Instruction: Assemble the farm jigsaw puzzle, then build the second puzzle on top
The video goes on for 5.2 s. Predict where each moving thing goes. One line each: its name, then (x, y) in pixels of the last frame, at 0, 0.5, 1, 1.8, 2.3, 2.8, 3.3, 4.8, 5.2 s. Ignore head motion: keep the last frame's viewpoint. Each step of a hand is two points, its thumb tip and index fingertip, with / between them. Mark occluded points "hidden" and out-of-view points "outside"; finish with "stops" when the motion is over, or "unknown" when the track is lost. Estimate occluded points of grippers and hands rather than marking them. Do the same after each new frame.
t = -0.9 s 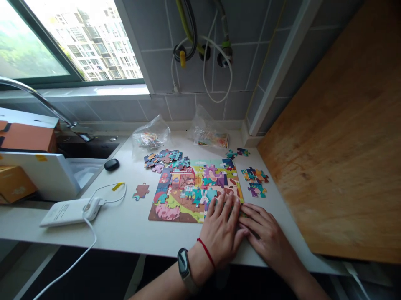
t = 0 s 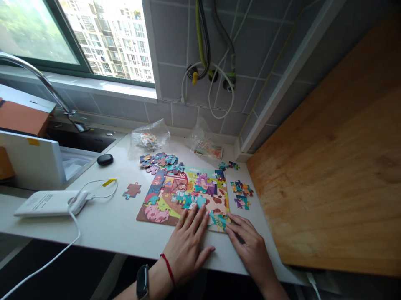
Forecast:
left hand: (213, 247)/(211, 212) (211, 244)/(210, 213) (211, 248)/(215, 227) (208, 244)/(209, 228) (207, 242)/(207, 232) (205, 238)/(207, 226) (213, 247)/(216, 214) (200, 245)/(208, 241) (209, 246)/(211, 244)
right hand: (230, 227)/(223, 224) (236, 223)/(230, 219) (228, 229)/(224, 224) (229, 229)/(225, 223) (227, 229)/(225, 220) (229, 226)/(228, 217) (233, 225)/(230, 219) (182, 245)/(174, 223) (237, 184)/(235, 179)

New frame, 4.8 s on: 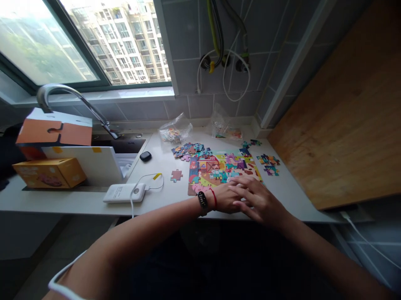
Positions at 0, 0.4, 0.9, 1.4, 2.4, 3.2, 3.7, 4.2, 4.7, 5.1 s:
dark teal jigsaw piece: (255, 142) (255, 142) (255, 143) (257, 144) (259, 146) (257, 171) (257, 178) (256, 180) stops
left hand: (246, 205)/(251, 203) (254, 204)/(254, 204) (260, 232)/(251, 230) (260, 229)/(262, 226) (258, 232)/(256, 225) (257, 221)/(263, 213) (257, 213)/(261, 204) (256, 213)/(261, 203) (257, 213)/(261, 204) (255, 214)/(259, 206)
right hand: (237, 201)/(227, 187) (268, 155)/(264, 152) (254, 144)/(251, 140) (256, 147)/(254, 141) (254, 147)/(256, 141) (254, 163)/(260, 166) (252, 168)/(258, 171) (252, 174)/(257, 172) (252, 176)/(258, 174) (253, 176)/(259, 175)

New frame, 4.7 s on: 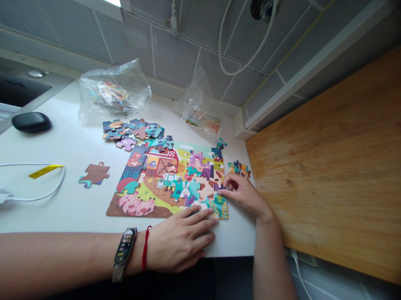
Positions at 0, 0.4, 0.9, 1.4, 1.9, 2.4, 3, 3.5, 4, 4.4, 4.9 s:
left hand: (206, 255)/(216, 237) (204, 254)/(212, 239) (203, 254)/(212, 240) (204, 254)/(212, 240) (204, 254)/(212, 241) (202, 241)/(208, 234) (151, 155)/(156, 147) (121, 142)/(120, 128) (117, 143)/(120, 123) (118, 143)/(115, 130) (113, 140)/(120, 122)
right hand: (217, 191)/(224, 189) (217, 191)/(225, 191) (216, 193)/(227, 193) (217, 193)/(227, 194) (217, 193)/(227, 193) (217, 189)/(221, 189) (269, 165)/(241, 168) (253, 164)/(244, 165) (255, 170)/(251, 175) (256, 168)/(251, 178) (255, 163)/(245, 175)

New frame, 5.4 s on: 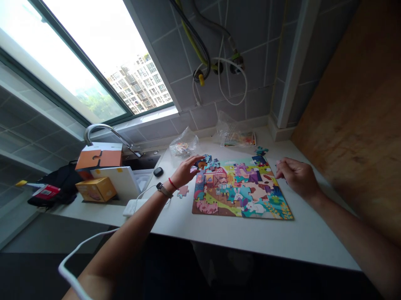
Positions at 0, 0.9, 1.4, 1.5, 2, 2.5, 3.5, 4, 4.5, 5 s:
orange and navy jigsaw piece: (201, 164) (244, 172) (243, 164) (244, 160) (229, 172) (221, 173) (224, 179) (217, 174) (221, 176) (221, 176)
left hand: (199, 169)/(205, 158) (214, 175)/(219, 175) (214, 175)/(218, 176) (214, 175)/(218, 176) (218, 179)/(220, 175) (217, 176)/(214, 181) (219, 179)/(217, 188) (208, 169)/(210, 171) (215, 177)/(215, 178) (214, 176)/(219, 181)
right hand: (276, 159)/(279, 176) (239, 178)/(236, 165) (240, 169)/(238, 159) (241, 165)/(243, 155) (235, 170)/(232, 164) (231, 174)/(229, 171) (228, 183)/(229, 187) (232, 177)/(228, 177) (232, 176)/(228, 176) (235, 179)/(231, 172)

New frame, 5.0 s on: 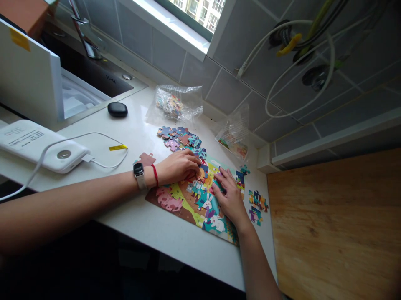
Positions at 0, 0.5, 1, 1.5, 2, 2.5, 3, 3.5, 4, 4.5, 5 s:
brown and navy jigsaw piece: (184, 140) (184, 140) (184, 140) (185, 141) (186, 143) (187, 144) (199, 143) (211, 173) (215, 175) (216, 183) (216, 185)
left hand: (196, 169)/(197, 177) (199, 174)/(199, 178) (199, 169)/(202, 171) (195, 161)/(200, 153) (189, 153)/(193, 134) (184, 148)/(192, 129) (196, 146)/(191, 143) (210, 176)/(200, 171) (210, 176)/(201, 174) (210, 189)/(201, 188) (212, 190)/(200, 188)
right hand: (214, 184)/(213, 175) (222, 186)/(212, 175) (227, 183)/(220, 172) (255, 183)/(251, 179) (252, 184)/(249, 181) (249, 184)/(245, 181) (243, 182)/(237, 180) (212, 189)/(210, 183) (228, 180)/(226, 186) (224, 181)/(224, 187) (224, 182)/(225, 186)

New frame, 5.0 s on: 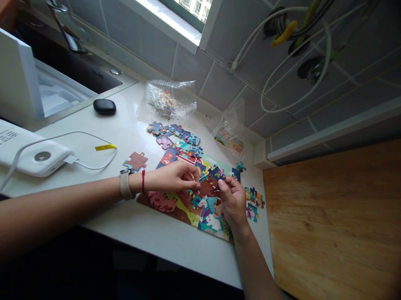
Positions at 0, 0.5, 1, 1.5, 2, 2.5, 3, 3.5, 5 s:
brown and navy jigsaw piece: (210, 183) (209, 184) (205, 188) (202, 191) (201, 193) (201, 195) (197, 160) (188, 155) (191, 173)
left hand: (206, 189)/(194, 187) (202, 190)/(194, 189) (204, 190)/(194, 189) (202, 188)/(191, 190) (204, 192)/(191, 194) (203, 194)/(190, 196) (197, 162)/(185, 164) (188, 156)/(177, 160) (183, 185)/(193, 172)
right hand: (219, 179)/(221, 184) (218, 180)/(221, 185) (214, 182)/(218, 189) (211, 185)/(215, 190) (213, 185)/(216, 192) (214, 186)/(217, 192) (222, 178)/(220, 172) (196, 178)/(197, 163) (211, 172)/(211, 165)

